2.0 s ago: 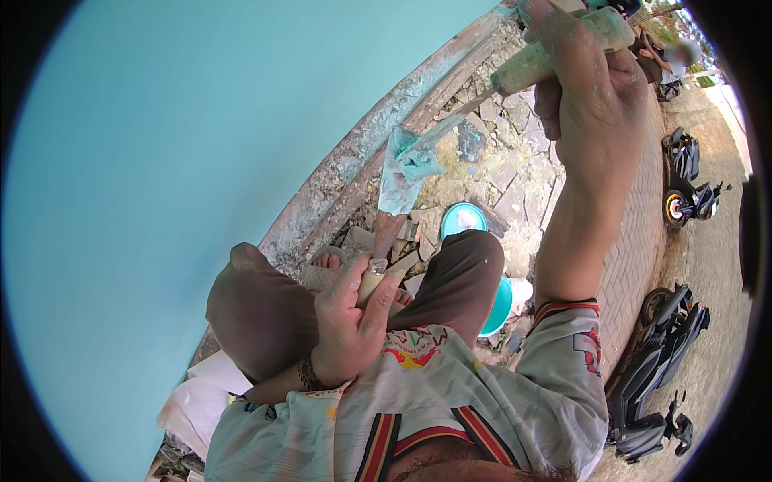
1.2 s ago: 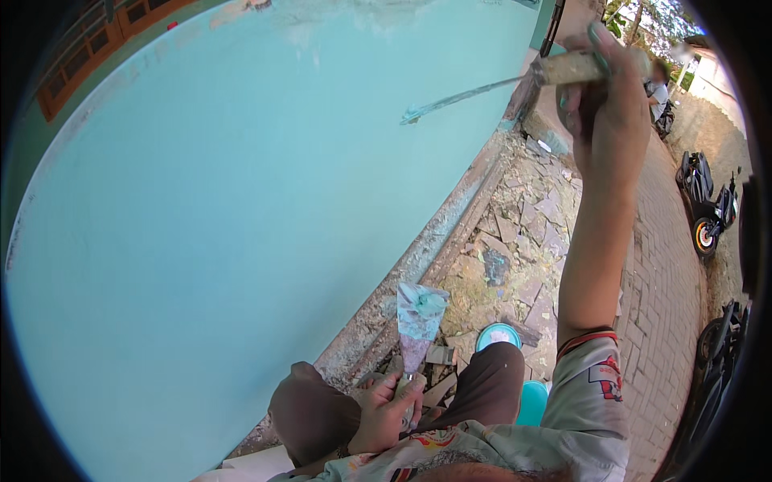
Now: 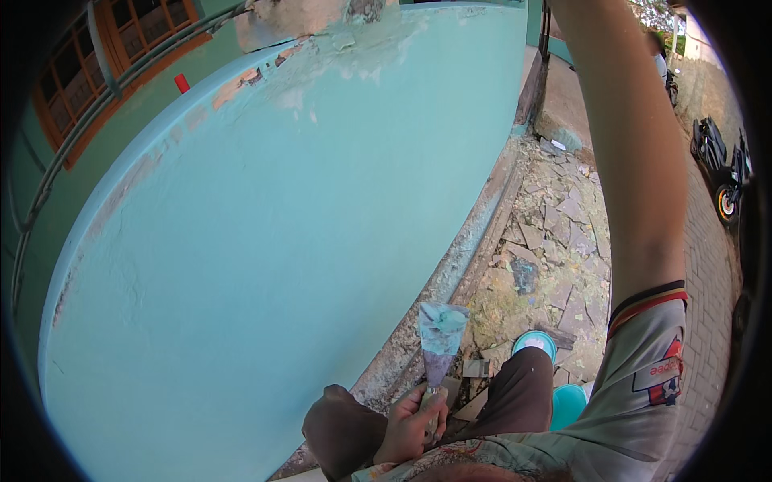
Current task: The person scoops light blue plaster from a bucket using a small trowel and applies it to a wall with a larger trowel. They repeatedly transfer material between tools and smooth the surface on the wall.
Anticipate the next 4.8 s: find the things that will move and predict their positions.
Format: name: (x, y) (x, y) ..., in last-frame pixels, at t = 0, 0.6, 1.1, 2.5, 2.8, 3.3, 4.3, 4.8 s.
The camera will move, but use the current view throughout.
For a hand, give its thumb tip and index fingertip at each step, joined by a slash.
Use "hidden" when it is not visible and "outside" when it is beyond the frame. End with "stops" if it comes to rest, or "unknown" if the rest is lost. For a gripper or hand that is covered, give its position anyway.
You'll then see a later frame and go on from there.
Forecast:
wide putty knife with pale wooden handle: (438, 364) (437, 365) (437, 365) (439, 365) (442, 363) (436, 364) (451, 359) (456, 356)
narrow putty knife with stained handle: (365, 8) (340, 6) (347, 18) (364, 18) outside (497, 256) (507, 280) (516, 266)

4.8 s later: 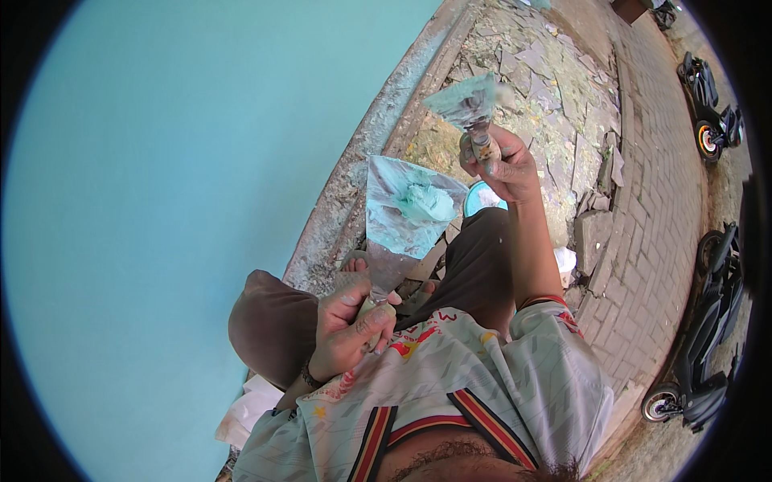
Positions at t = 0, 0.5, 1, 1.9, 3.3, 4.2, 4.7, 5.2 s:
wide putty knife with pale wooden handle: (391, 253) (402, 261) (384, 238) (367, 228) (465, 187) (491, 217) (429, 181) (424, 169)
narrow putty knife with stained handle: (474, 120) (452, 180) (513, 137) (597, 172) (521, 312) (590, 234) (507, 169) (511, 150)
left hand: (381, 311)/(393, 299) (387, 319)/(398, 303) (385, 293)/(388, 277) (371, 274)/(389, 274) (454, 222)/(443, 221) (479, 252)/(465, 253) (432, 216)/(415, 227) (432, 205)/(419, 216)
right hand: (493, 172)/(474, 128) (463, 189)/(462, 163) (573, 155)/(554, 127) (642, 212)/(635, 196) (535, 332)/(530, 322) (604, 275)/(615, 259) (528, 215)/(537, 189) (539, 196)/(552, 171)

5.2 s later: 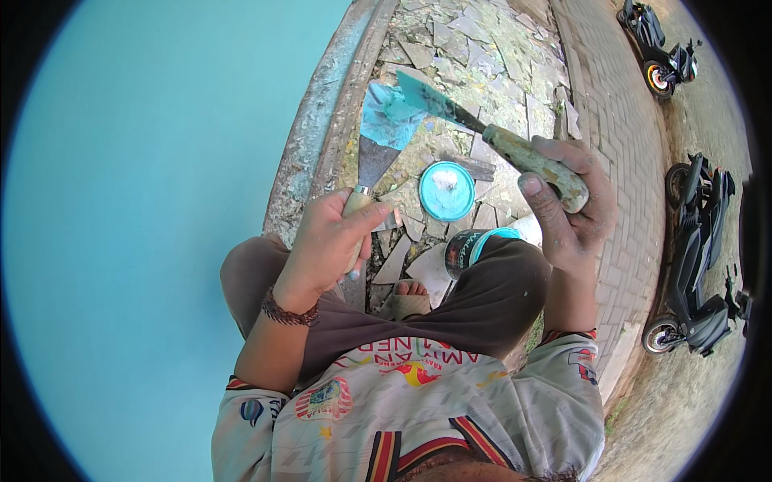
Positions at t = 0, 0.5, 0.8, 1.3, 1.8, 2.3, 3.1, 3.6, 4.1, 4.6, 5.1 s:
wide putty knife with pale wooden handle: (374, 163) (363, 168) (357, 172) (352, 172) (361, 175) (356, 176) (360, 183) (362, 182) (336, 176) (330, 169) (364, 179)
narrow putty knife with stained handle: (475, 124) (447, 126) (432, 136) (414, 149) (410, 159) (432, 157) (420, 168) (473, 153) (565, 246) (479, 249) (517, 281)
left hand: (390, 205)/(380, 219) (378, 210)/(375, 220) (376, 214)/(371, 225) (376, 211)/(369, 234) (381, 216)/(374, 237) (378, 219)/(373, 236) (383, 223)/(374, 240) (382, 225)/(372, 244) (349, 215)/(341, 230) (333, 206)/(327, 223) (361, 220)/(354, 232)
right hand: (521, 178)/(535, 145) (485, 185)/(504, 153) (478, 191)/(498, 158) (458, 215)/(475, 182) (444, 225)/(465, 193) (458, 226)/(480, 195) (452, 231)/(473, 200) (509, 219)/(530, 185) (594, 267)/(582, 261) (474, 253)/(480, 247) (536, 295)/(528, 290)

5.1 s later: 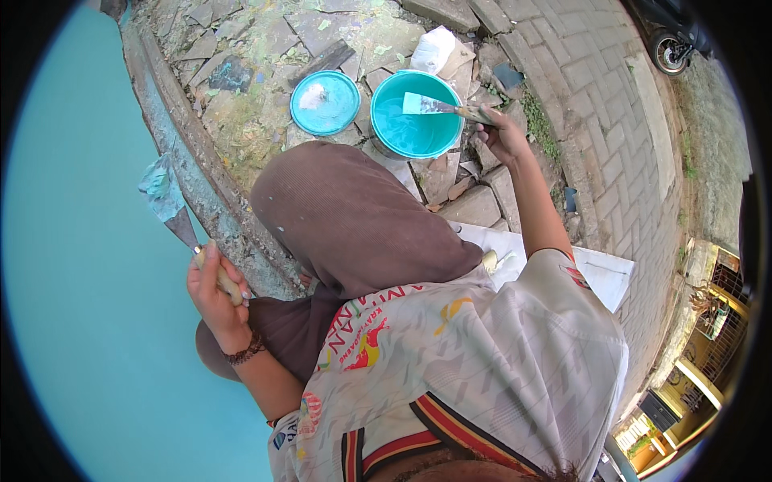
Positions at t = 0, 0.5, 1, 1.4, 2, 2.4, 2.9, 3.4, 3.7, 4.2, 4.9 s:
wide putty knife with pale wooden handle: (181, 224) (201, 207) (190, 218) (191, 218) (191, 217) (191, 215) (191, 215) (196, 209) (193, 213) (193, 210) (185, 216)
narrow putty knife with stained handle: (451, 110) (237, 36) (151, 160) (143, 178) (146, 111) (146, 120) (158, 83) (172, 78) (155, 99) (125, 194) (121, 223)
left hand: (209, 246)/(218, 255) (225, 236)/(237, 240) (214, 239)/(231, 244) (218, 239)/(234, 244) (223, 238)/(236, 244) (224, 238)/(237, 245) (225, 238)/(235, 243) (225, 238)/(235, 247) (225, 241)/(234, 249) (225, 230)/(239, 243) (216, 228)/(230, 240)
right hand: (482, 106)/(472, 107) outside (190, 143)/(173, 119) (178, 152)/(162, 128) (179, 71)/(181, 46) (189, 82)/(183, 56) (194, 26)/(194, 14) (194, 11)/(194, 17) (175, 45)/(173, 33) (144, 166)/(127, 147) (148, 210)/(121, 202)

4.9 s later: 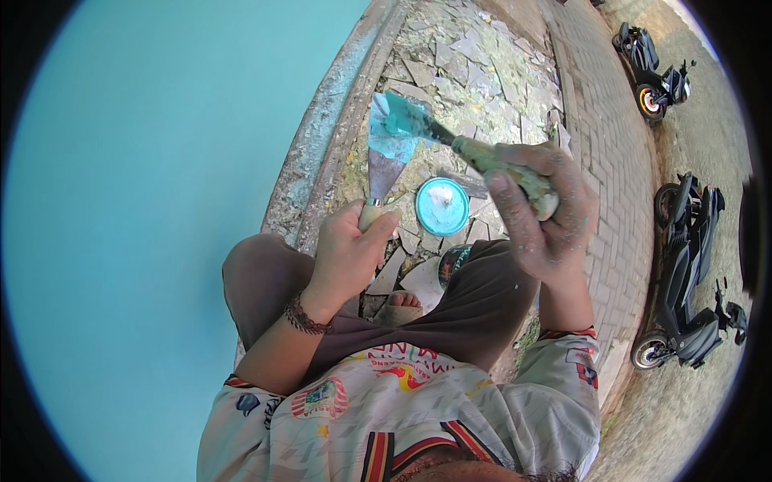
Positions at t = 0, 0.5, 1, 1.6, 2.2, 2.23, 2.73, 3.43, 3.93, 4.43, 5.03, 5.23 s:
wide putty knife with pale wooden handle: (384, 174) (374, 168) (367, 164) (369, 164) (373, 164) (374, 164) (374, 173) stops
narrow putty knife with stained handle: (448, 137) (451, 131) (481, 132) (495, 140) (495, 142) (495, 142) (471, 147) (458, 154) (463, 157) (454, 169) (469, 167) (474, 164)
left hand: (398, 214)/(385, 230) (390, 210)/(380, 226) (384, 207)/(378, 229) (383, 210)/(375, 228) (386, 213)/(376, 229) (386, 213)/(376, 231) (383, 219)/(369, 230) (379, 217)/(369, 232) (379, 219)/(374, 230) (380, 224)/(373, 241) (378, 222)/(369, 241) (379, 220)/(370, 234)
right hand: (488, 178)/(500, 152) (499, 179)/(513, 149) (543, 144)/(536, 138) (560, 159)/(547, 149) (559, 162)/(547, 151) (560, 162)/(547, 152) (527, 160)/(512, 152) (496, 208)/(500, 170) (495, 217)/(493, 173) (498, 220)/(499, 177) (510, 219)/(513, 179) (514, 220)/(518, 180)

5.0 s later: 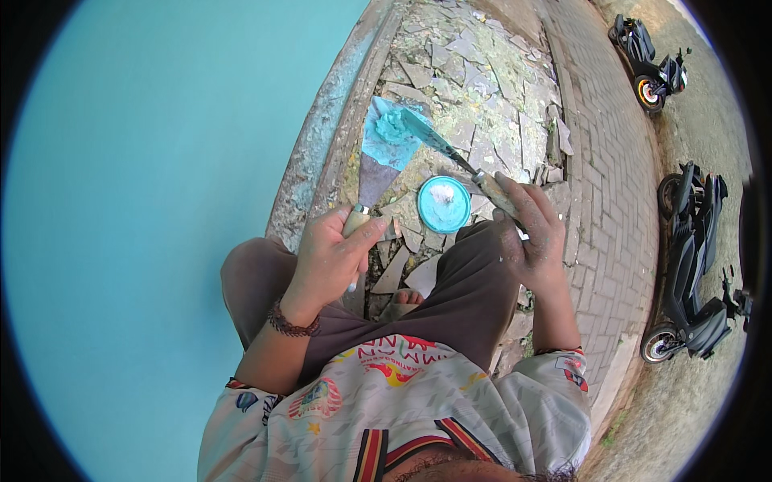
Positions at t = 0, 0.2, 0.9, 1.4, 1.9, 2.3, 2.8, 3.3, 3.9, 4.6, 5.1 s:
wide putty knife with pale wooden handle: (375, 177) (373, 174) (365, 171) (366, 174) (356, 169) (323, 162) (342, 165) (344, 174) (354, 177) (359, 180) (363, 186)
narrow putty knife with stained handle: (466, 165) (470, 162) (488, 141) (461, 161) (443, 148) (462, 148) (459, 153) (491, 143) (473, 147) (456, 168) (464, 152)
left hand: (381, 221)/(373, 239) (382, 219)/(374, 232) (375, 213)/(371, 226) (362, 212)/(362, 229) (349, 214)/(357, 227) (332, 207)/(337, 219) (358, 206)/(348, 225) (353, 216)/(347, 231) (362, 221)/(352, 239) stops
right hand: (506, 214)/(508, 175) (510, 214)/(513, 175) (525, 189)/(515, 161) (495, 195)/(477, 175) (466, 192)/(463, 163) (473, 196)/(475, 162) (510, 173)/(486, 160) (543, 152)/(521, 139) (520, 153)/(501, 148) (500, 187)/(483, 176) (509, 174)/(500, 152)

